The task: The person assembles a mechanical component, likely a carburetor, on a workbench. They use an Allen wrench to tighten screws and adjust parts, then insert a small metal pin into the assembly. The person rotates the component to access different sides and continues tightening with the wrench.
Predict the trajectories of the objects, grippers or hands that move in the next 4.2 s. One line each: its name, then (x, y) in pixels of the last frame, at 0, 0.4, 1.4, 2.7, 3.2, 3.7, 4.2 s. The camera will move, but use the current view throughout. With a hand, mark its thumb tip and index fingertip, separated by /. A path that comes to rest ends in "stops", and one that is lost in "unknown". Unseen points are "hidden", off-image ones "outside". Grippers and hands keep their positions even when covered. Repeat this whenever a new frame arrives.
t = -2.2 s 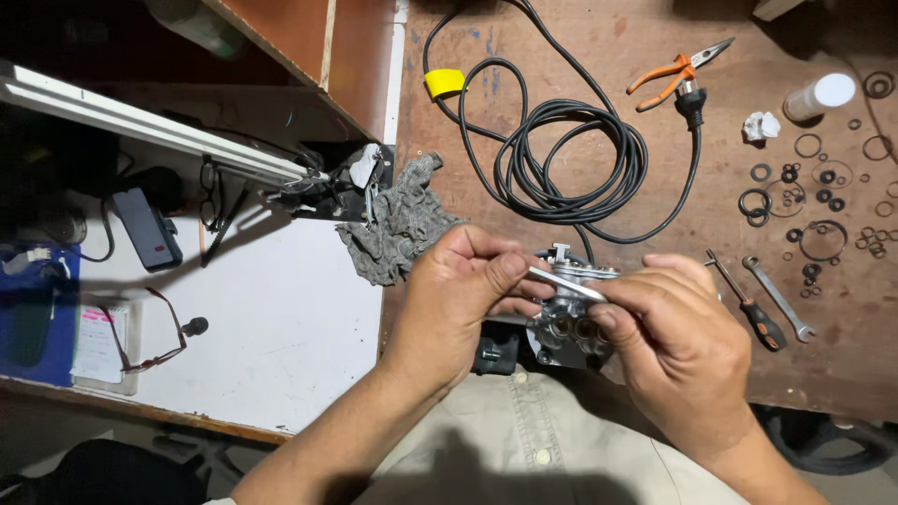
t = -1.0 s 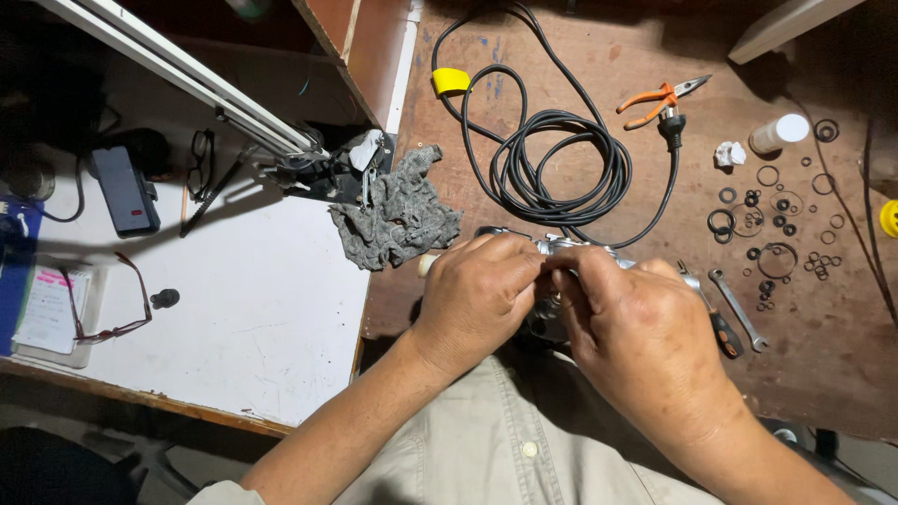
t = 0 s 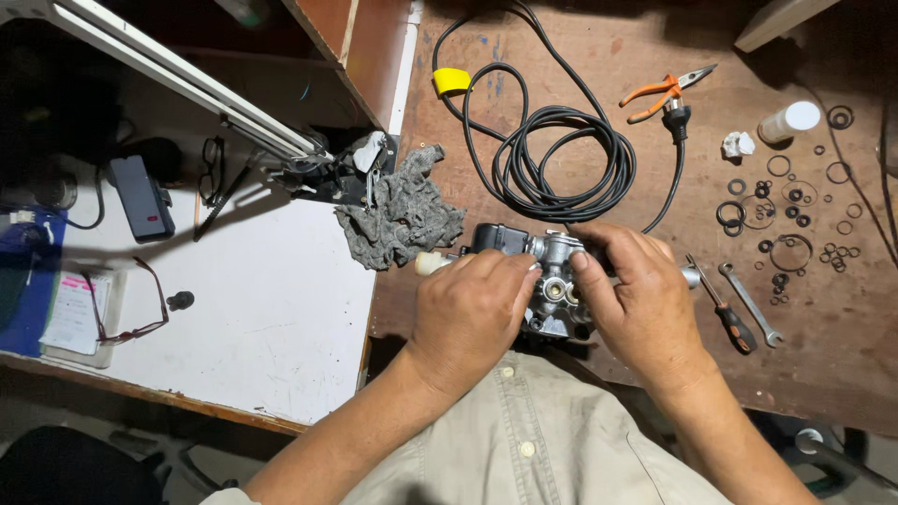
metal pump assembly with black housing: (556, 285) (558, 284) (559, 281) (537, 280) (544, 277) (541, 276) (531, 271)
silver Allen wrench: (535, 267) hidden hidden (528, 236) (553, 236) (548, 224) (501, 286)
left hand: (531, 271)/(530, 263) (525, 294)/(529, 261) (516, 283)/(526, 261) (517, 207)/(508, 211) (569, 203)/(571, 197) (552, 181)/(541, 194) (494, 296)/(495, 284)
right hand: (573, 255)/(575, 227) (578, 253)/(573, 228) (582, 257)/(575, 228) (511, 289)/(546, 212) (520, 286)/(585, 200) (520, 298)/(580, 206) (531, 280)/(538, 269)

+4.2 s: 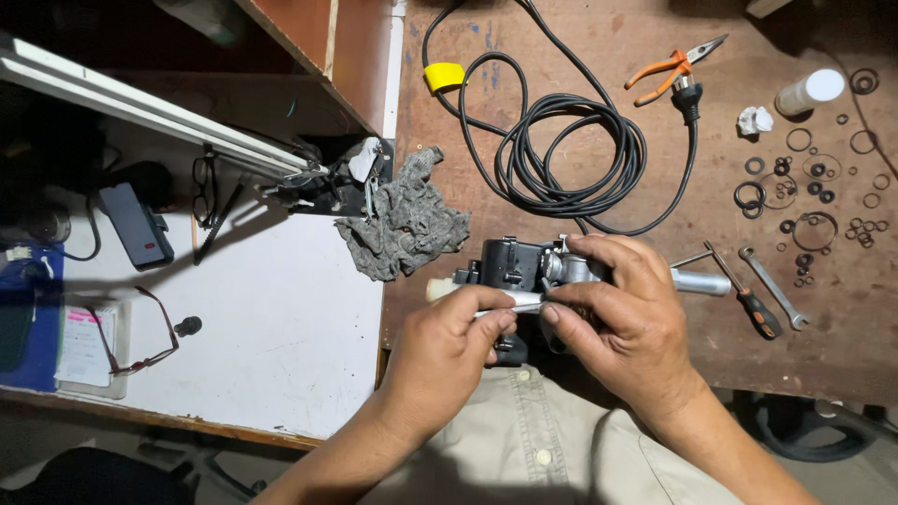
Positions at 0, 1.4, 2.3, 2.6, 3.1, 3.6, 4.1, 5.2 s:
silver Allen wrench: (516, 309) (547, 322) (532, 298) (532, 297) (537, 256) (549, 266) (541, 265) (534, 305)
left hand: (509, 318)/(509, 305) (549, 341)/(543, 357) (523, 313)/(503, 323) (519, 304)/(494, 311) (530, 249)/(518, 233) (540, 248)/(540, 247) (522, 254)/(515, 258) (521, 318)/(516, 311)
right hand: (548, 302)/(554, 290) (572, 314)/(555, 287) (571, 310)/(557, 288) (565, 312)/(560, 292) (543, 312)/(578, 253) (542, 310)/(580, 249) (544, 314)/(584, 253) (548, 310)/(556, 282)

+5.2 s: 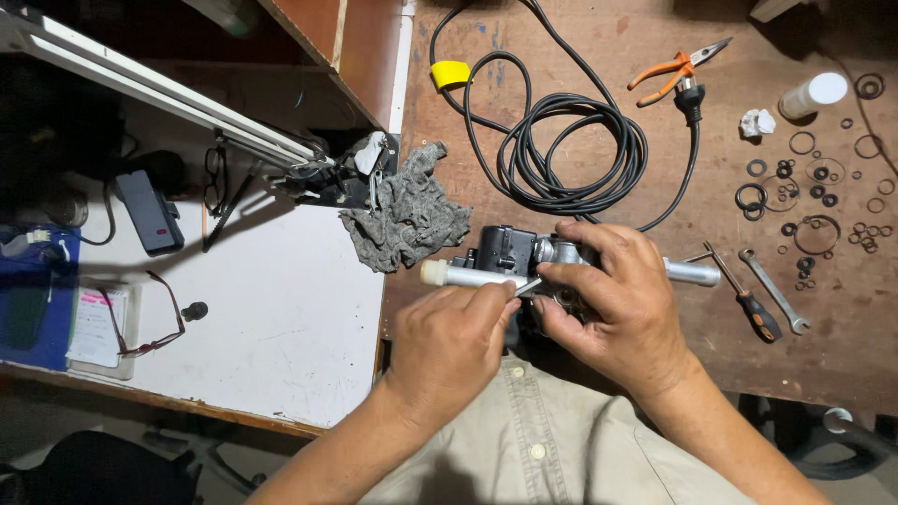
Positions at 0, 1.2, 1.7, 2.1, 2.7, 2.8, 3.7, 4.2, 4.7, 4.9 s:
silver Allen wrench: (525, 288) (545, 249) (568, 223) (524, 290) (532, 302) (533, 301) (517, 287) (527, 249) (548, 252) (547, 252)
left hand: (511, 300)/(506, 293) (541, 227)/(544, 230) (558, 204)/(551, 209) (507, 302)/(502, 297) (527, 326)/(539, 324) (527, 327)/(539, 327) (506, 303)/(482, 305) (519, 233)/(488, 221) (539, 226)/(543, 228) (544, 225)/(540, 231)
right hand: (538, 293)/(546, 264) (532, 297)/(583, 227) (535, 299)/(585, 228) (534, 303)/(556, 268) (533, 315)/(569, 253) (536, 316)/(566, 256) (543, 289)/(555, 249) (539, 291)/(565, 238) (539, 294)/(584, 233) (537, 296)/(587, 230)

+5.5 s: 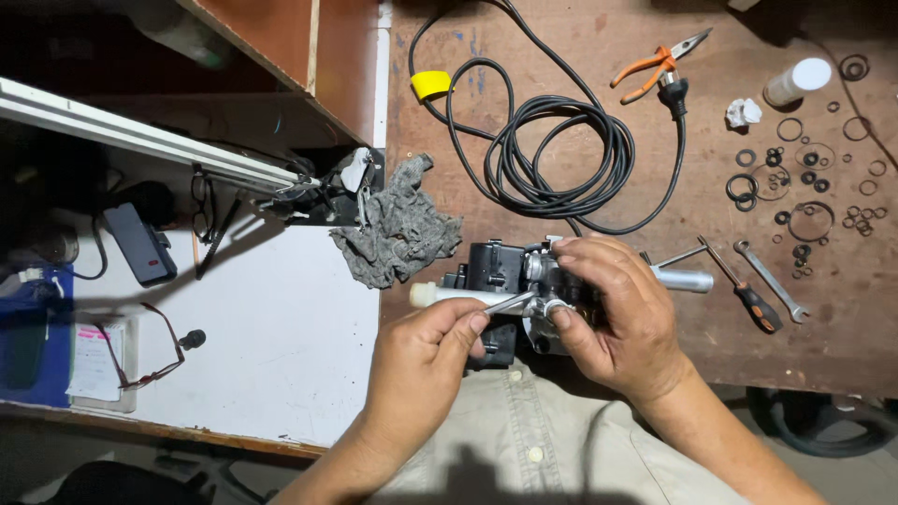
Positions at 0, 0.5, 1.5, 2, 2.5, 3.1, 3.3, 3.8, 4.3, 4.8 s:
silver Allen wrench: (505, 304) (519, 308) (542, 256) (534, 270) (553, 252) (514, 314) (520, 316) (517, 303) (523, 320) (515, 314)
left hand: (480, 316)/(492, 318) (500, 328)/(511, 317) (537, 241)/(517, 214) (518, 241)/(523, 253) (530, 231)/(522, 244) (501, 330)/(507, 319) (510, 339)/(513, 326) (506, 329)/(506, 328) (513, 340)/(507, 333) (508, 327)/(481, 345)
right hand: (561, 309)/(566, 263) (574, 317)/(569, 265) (525, 309)/(555, 245) (523, 312)/(563, 239) (527, 316)/(574, 223) (523, 314)/(553, 242) (522, 315)/(550, 242) (521, 318)/(549, 243) (529, 332)/(530, 294) (524, 320)/(525, 294)

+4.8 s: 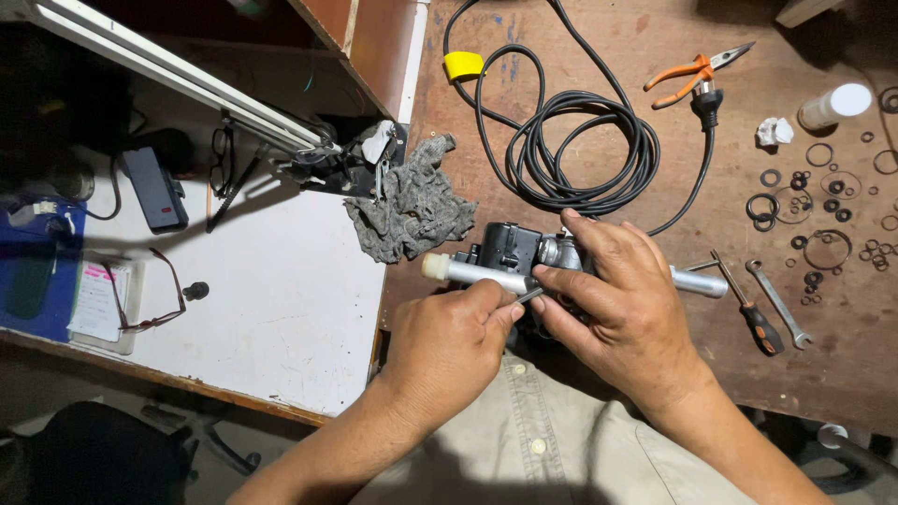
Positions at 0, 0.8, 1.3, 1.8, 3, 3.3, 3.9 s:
metal pump assembly with black housing: (544, 275) (544, 287) (548, 285) (550, 286) (551, 285) (562, 287) (566, 291)
silver Allen wrench: (526, 296) (514, 276) (557, 243) (559, 255) (563, 244) (570, 245) (556, 232)
left hand: (517, 308)/(488, 322) (504, 282)/(493, 255) (556, 219)/(531, 192) (562, 235)/(573, 224) (586, 220)/(571, 222) (601, 217)/(588, 217) (576, 188)/(597, 195)
right hand: (535, 301)/(540, 275) (543, 291)/(559, 250) (542, 292)/(577, 232) (567, 291)/(626, 222) (601, 276)/(619, 215) (655, 265)/(651, 214) (693, 320)/(669, 292)

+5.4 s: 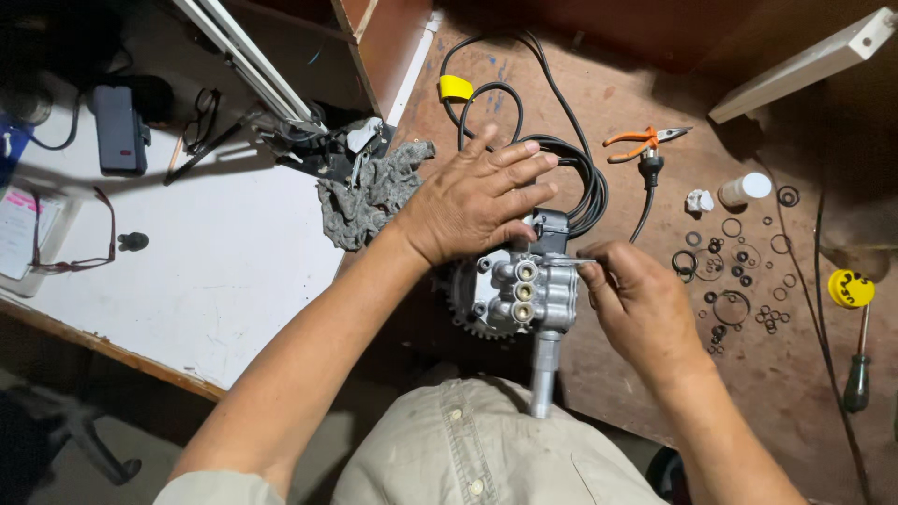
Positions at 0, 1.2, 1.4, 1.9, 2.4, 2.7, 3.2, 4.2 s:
metal pump assembly with black housing: (528, 288) (540, 271) (533, 268) (531, 265) (537, 270) stops
left hand: (543, 245)/(559, 180) (582, 329)/(541, 256) (579, 332)/(552, 261) (583, 318)/(556, 268) (578, 318)/(537, 258) (578, 311)/(537, 253) (571, 308)/(533, 251) (579, 311)/(535, 253)
right hand: (580, 263)/(585, 263) (591, 217)/(557, 231) (579, 218)/(559, 229) (599, 223)/(558, 235) (588, 259)/(589, 248) (578, 266)/(613, 260) (584, 286)/(589, 278) (586, 260)/(575, 253)

